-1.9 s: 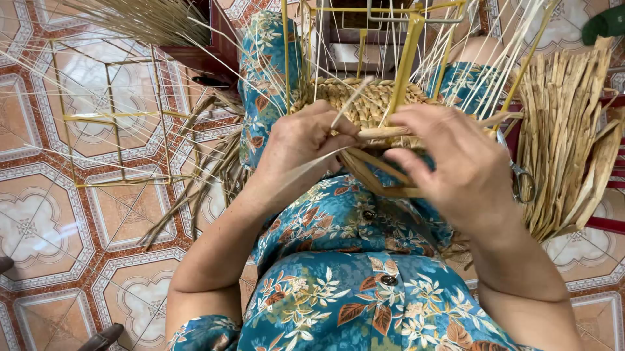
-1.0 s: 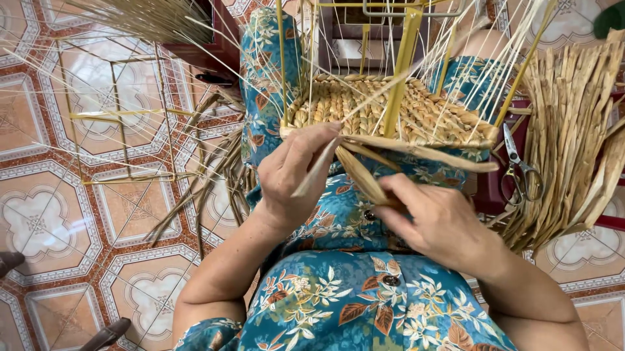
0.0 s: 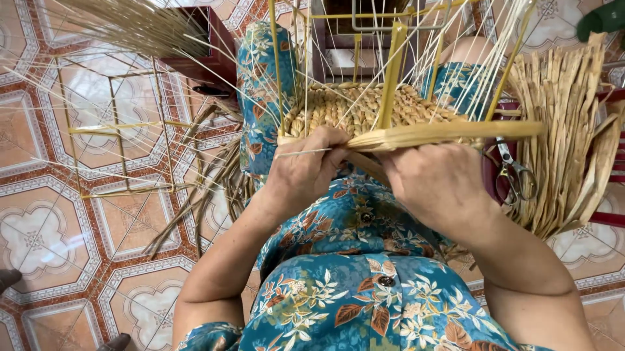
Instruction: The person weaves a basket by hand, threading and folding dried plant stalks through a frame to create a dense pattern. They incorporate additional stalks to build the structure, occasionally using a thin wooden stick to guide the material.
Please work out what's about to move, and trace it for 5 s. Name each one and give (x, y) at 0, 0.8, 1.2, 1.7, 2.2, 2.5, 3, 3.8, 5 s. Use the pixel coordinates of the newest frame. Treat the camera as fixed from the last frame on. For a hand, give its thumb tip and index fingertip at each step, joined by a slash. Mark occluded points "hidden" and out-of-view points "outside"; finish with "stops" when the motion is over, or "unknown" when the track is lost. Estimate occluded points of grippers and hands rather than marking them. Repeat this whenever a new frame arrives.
woven basket on yellow wire frame: (373, 105) (379, 104) (381, 105) (379, 104) (379, 105) (384, 102) (384, 98) (385, 100) (382, 105)
wide dried plant stalk: (449, 131) (474, 135) (438, 156) (450, 153) (439, 155) (427, 159) (399, 153) (395, 150) (423, 168)
left hand: (348, 150)/(342, 138) (360, 132)/(364, 122) (374, 144)/(384, 130) (355, 148)/(344, 126) (393, 153)/(386, 138) (373, 130)/(363, 120) (381, 124)/(366, 130) (360, 114)/(349, 99) (360, 158)/(380, 124)
right hand: (380, 157)/(391, 153) (409, 165)/(397, 158) (401, 160)/(415, 130) (393, 192)/(403, 165) (444, 154)/(441, 142) (403, 151)/(406, 137) (394, 111)/(394, 98) (415, 116)/(414, 107) (484, 182)/(477, 163)

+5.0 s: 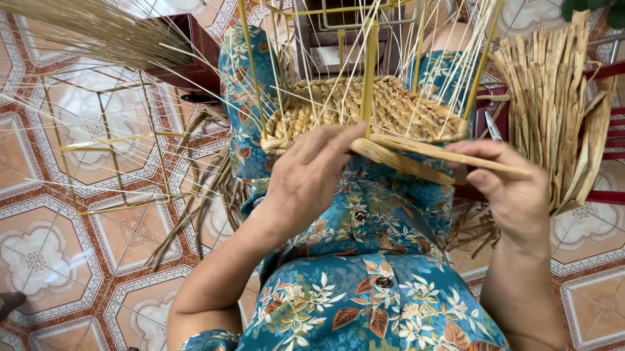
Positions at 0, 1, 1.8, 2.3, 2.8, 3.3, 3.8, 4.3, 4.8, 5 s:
woven basket on yellow wire frame: (359, 103) (339, 99) (356, 106) (367, 106) (368, 108) (372, 107) stops
wide dried plant stalk: (405, 164) (462, 80) (479, 210) (480, 160) (528, 141) (428, 160) (414, 162) (426, 193) (423, 186) (427, 188)
left hand: (343, 159)/(358, 123) (368, 139)/(361, 130) (373, 159)/(384, 145) (389, 136)/(386, 125) (391, 146)/(390, 140) (393, 146)/(400, 140) (394, 148)/(395, 143) (398, 156)/(391, 150) (403, 153)/(395, 144) (406, 154)/(404, 146)
right hand: (469, 173)/(463, 153) (390, 163)/(389, 148) (386, 142)/(391, 135) (471, 179)/(448, 164) (546, 171)/(617, 131) (437, 172)/(449, 166) (425, 181)/(430, 165) (406, 153)/(418, 145) (409, 148)/(419, 140) (420, 151)/(421, 144)

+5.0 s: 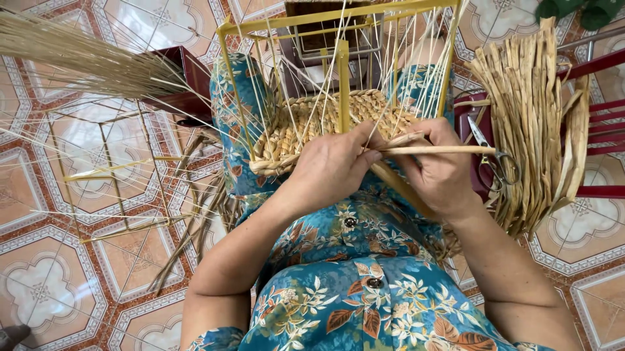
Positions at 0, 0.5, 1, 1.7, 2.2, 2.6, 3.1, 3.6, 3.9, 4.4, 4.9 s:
wide dried plant stalk: (400, 185) (399, 183) (401, 182) (408, 183) (405, 180) (412, 174) (494, 80) (501, 99) (512, 140) (413, 138) (443, 135)
left hand: (378, 154)/(375, 146) (376, 153)/(376, 145) (370, 154)/(369, 146) (390, 146)/(389, 138) (377, 138)/(378, 130) (382, 151)/(390, 146) (389, 141)/(383, 129) (385, 137)/(382, 129) (401, 138)/(394, 137) (363, 148)/(357, 138) (400, 137)/(400, 132)
right hand: (393, 150)/(393, 144) (397, 127)/(415, 112) (397, 152)/(401, 146) (397, 151)/(403, 126) (435, 158)/(442, 153) (434, 182)/(430, 172) (425, 146)/(436, 109) (472, 121)/(460, 126) (464, 160)/(460, 139) (442, 129)/(449, 124) (403, 171)/(415, 157)

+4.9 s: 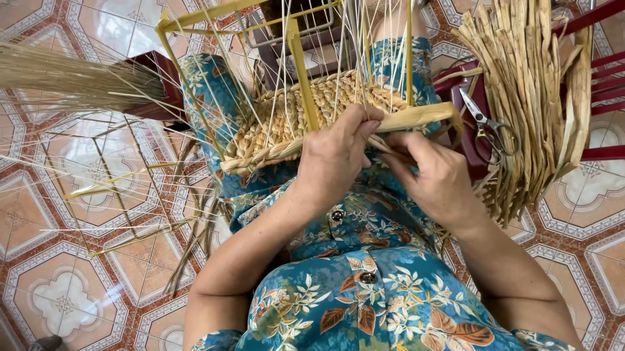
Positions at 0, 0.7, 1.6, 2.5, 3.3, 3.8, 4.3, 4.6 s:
woven basket on yellow wire frame: (311, 105) (314, 106) (316, 102) (323, 100) (316, 97) (315, 100) (312, 103) (309, 104)
wide dried plant stalk: (420, 116) hidden (418, 151) (420, 160) (412, 147) (423, 150) (411, 150) (415, 146)
long dried plant stalk: hidden hidden hidden hidden hidden (451, 120) (511, 128) (509, 117)
left hand: (375, 124)/(375, 118) (381, 141)/(380, 134) (385, 113)/(392, 104) (379, 131)/(376, 114) (361, 137)/(353, 121) (398, 132)/(405, 116) (380, 145)/(379, 144) (380, 143)/(379, 143)
right hand: (385, 158)/(395, 142) (388, 121)/(395, 104) (414, 125)/(425, 120) (479, 85)/(471, 85) unknown

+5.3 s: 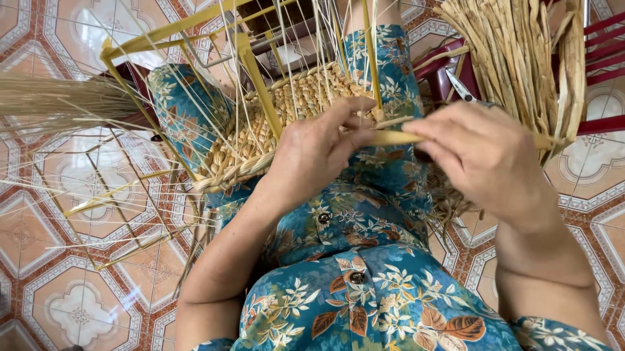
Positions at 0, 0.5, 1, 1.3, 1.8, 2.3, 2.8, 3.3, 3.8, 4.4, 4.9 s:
long dried plant stalk: (430, 156) (486, 145) (401, 81) (368, 23) (369, 19) (425, 16) (516, 67) (508, 111) (446, 149) (409, 194) (408, 203)
left hand: (373, 140)/(370, 110) (374, 127)/(369, 128) (380, 134)/(368, 132) (378, 130)/(364, 130) (366, 108)/(366, 105) (342, 122)/(339, 111) (397, 129)/(400, 98) (399, 123)/(402, 91) (384, 114)/(378, 109) (366, 111)/(371, 90) (365, 81)/(352, 72)
right hand: (410, 151)/(409, 133) (386, 113)/(390, 116) (406, 81)/(416, 68) (369, 88)/(355, 72) (391, 66)/(382, 61) (435, 66)/(425, 66) (525, 77)/(521, 71) outside/(620, 114) (392, 143)/(398, 102) (383, 104)/(391, 88) (381, 118)/(389, 67)

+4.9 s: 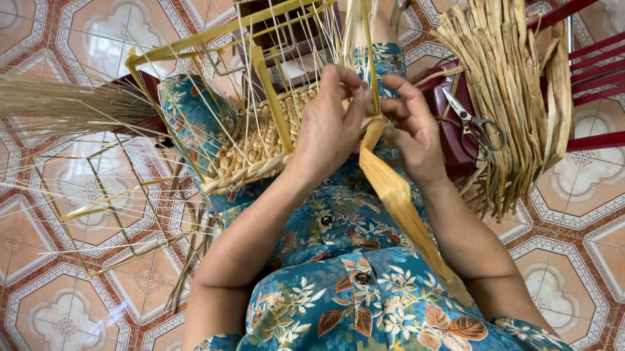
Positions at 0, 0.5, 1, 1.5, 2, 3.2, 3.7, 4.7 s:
woven basket on yellow wire frame: (281, 121) (281, 122) (283, 130) (274, 126) (276, 116) (281, 112) (267, 113) (279, 120)
long dried plant stalk: (405, 210) (430, 198) (290, 146) (502, 48) (398, 101) (323, 145) (389, 53) (332, 147)
left hand: (366, 94)/(354, 85) (340, 165)/(329, 123) (325, 170)/(343, 148) (363, 112)/(354, 112) (294, 144)/(283, 117) (294, 150)/(301, 152) (338, 113)/(344, 99) (306, 165)/(313, 138)
right hand: (380, 128)/(388, 82) (386, 133)/(387, 101) (361, 113)/(360, 105) (376, 102)/(374, 92) (363, 123)/(352, 108) (349, 134)/(341, 116) (365, 115)/(361, 103) (356, 127)/(353, 114)

